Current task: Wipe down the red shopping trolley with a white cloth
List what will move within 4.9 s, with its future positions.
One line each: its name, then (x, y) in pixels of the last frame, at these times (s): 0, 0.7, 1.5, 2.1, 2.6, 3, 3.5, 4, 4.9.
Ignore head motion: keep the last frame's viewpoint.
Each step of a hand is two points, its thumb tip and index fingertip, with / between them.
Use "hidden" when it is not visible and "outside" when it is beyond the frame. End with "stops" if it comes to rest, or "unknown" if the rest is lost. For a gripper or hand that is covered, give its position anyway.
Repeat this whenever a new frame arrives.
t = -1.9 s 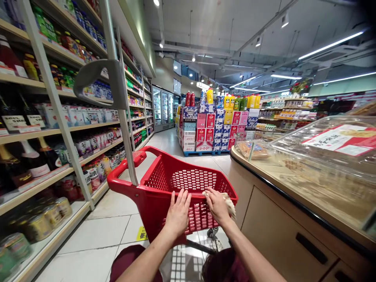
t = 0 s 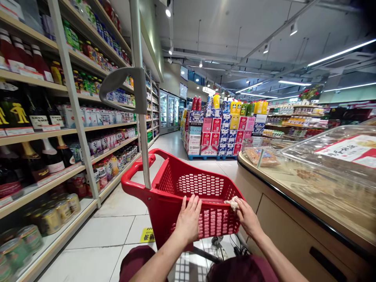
white cloth: (233, 203) (188, 198) (153, 190) (188, 195) (232, 200) (236, 200) (232, 200) (217, 199) (189, 198)
left hand: (201, 222)/(201, 201) (169, 210)/(172, 191) (137, 204)/(140, 185) (168, 211)/(172, 191) (184, 215)/(188, 196) (191, 218)/(196, 199) (191, 218)/(195, 199) (192, 218)/(196, 199) (179, 214)/(183, 195)
right hand: (235, 209)/(230, 200) (201, 207)/(193, 195) (162, 198)/(157, 186) (200, 204)/(192, 192) (233, 208)/(226, 196) (237, 209)/(231, 196) (235, 207)/(229, 195) (225, 207)/(219, 194) (203, 206)/(195, 192)

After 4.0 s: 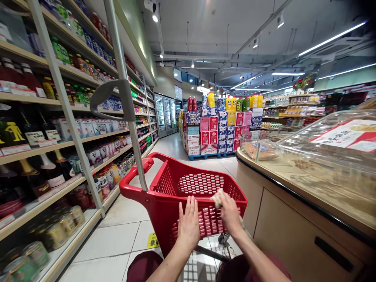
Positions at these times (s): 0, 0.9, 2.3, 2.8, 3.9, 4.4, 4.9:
white cloth: (218, 198) (189, 201) (148, 194) (179, 198) (221, 196) (214, 197) (220, 196)
left hand: (194, 220)/(196, 201) (181, 218)/(183, 198) (136, 213)/(140, 193) (162, 215)/(166, 195) (186, 215)/(188, 195) stops
right hand: (227, 206)/(219, 193) (204, 207)/(196, 194) (155, 200)/(149, 189) (190, 205)/(182, 194) (231, 203)/(223, 192) (226, 205)/(218, 193) (228, 204)/(219, 193)

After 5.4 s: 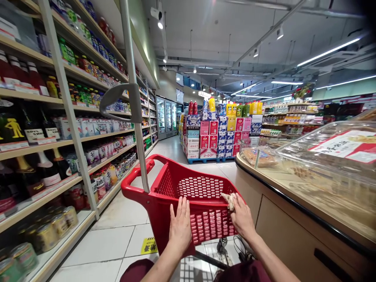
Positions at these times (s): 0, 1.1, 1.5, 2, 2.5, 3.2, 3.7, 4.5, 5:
white cloth: (230, 201) (209, 203) (200, 203) (201, 202) (205, 202) (138, 161) (142, 191) (175, 200) (197, 212)
left hand: (184, 221)/(188, 201) (186, 222)/(190, 202) (182, 222)/(186, 200) (173, 221)/(178, 200) (149, 211)/(150, 190) (129, 213)/(134, 190) (129, 214)/(134, 191) (137, 210)/(138, 187) (177, 227)/(183, 205)
right hand: (235, 211)/(232, 197) (225, 213)/(214, 200) (216, 211)/(205, 198) (210, 211)/(202, 197) (205, 208)/(200, 196) (149, 173)/(131, 170) (149, 197)/(137, 192) (182, 222)/(174, 214) (204, 228)/(196, 219)

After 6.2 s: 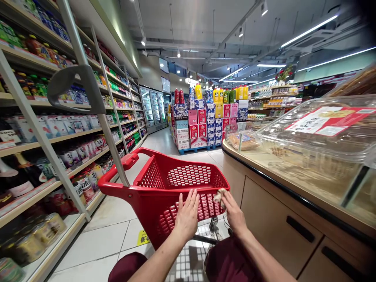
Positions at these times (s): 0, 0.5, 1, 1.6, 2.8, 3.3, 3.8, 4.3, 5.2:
red shopping trolley: (172, 193) (172, 193) (172, 193) (173, 196) (173, 188) (179, 189) (174, 183) (180, 182) (187, 190)
white cloth: (219, 197) (224, 212) (217, 198) (169, 193) (191, 179) (205, 170) (194, 160) (164, 163) (160, 170)
left hand: (193, 215)/(198, 196) outside unknown
right hand: (229, 210)/(220, 200) (231, 213)/(222, 202) (221, 210)/(215, 197) (175, 195)/(165, 186) (198, 179)/(187, 173) (205, 176)/(197, 167) (191, 169)/(191, 155) (217, 165)/(214, 153) (219, 176)/(214, 165)

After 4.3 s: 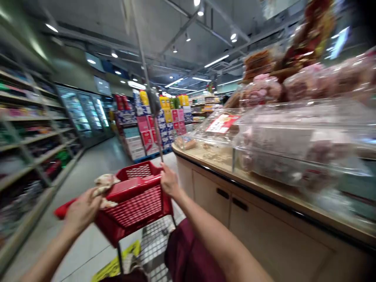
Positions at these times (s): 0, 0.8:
red shopping trolley: (130, 201) (137, 207)
white cloth: (105, 188) (100, 197)
left hand: (111, 193)/(116, 188) (105, 209)/(112, 196)
right hand: (160, 174)/(156, 164) (162, 182)/(159, 174)

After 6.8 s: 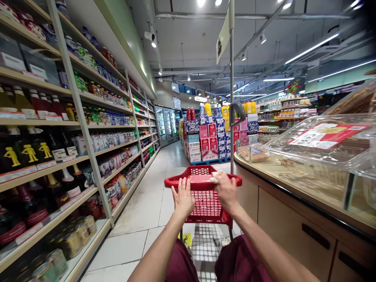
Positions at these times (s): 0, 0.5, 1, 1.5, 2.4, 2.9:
white cloth: (215, 179) (207, 180) (226, 179) (203, 178) (188, 177) (188, 180)
left hand: (191, 197)/(189, 179) (190, 200)/(190, 180) (190, 201)/(189, 182) (200, 192)/(197, 173) (198, 181)/(199, 181) (197, 183)/(199, 179)
right hand: (222, 184)/(217, 175) (217, 186)/(210, 178) (224, 185)/(220, 176) (208, 184)/(203, 175) (220, 186)/(216, 180) (220, 186)/(217, 178)

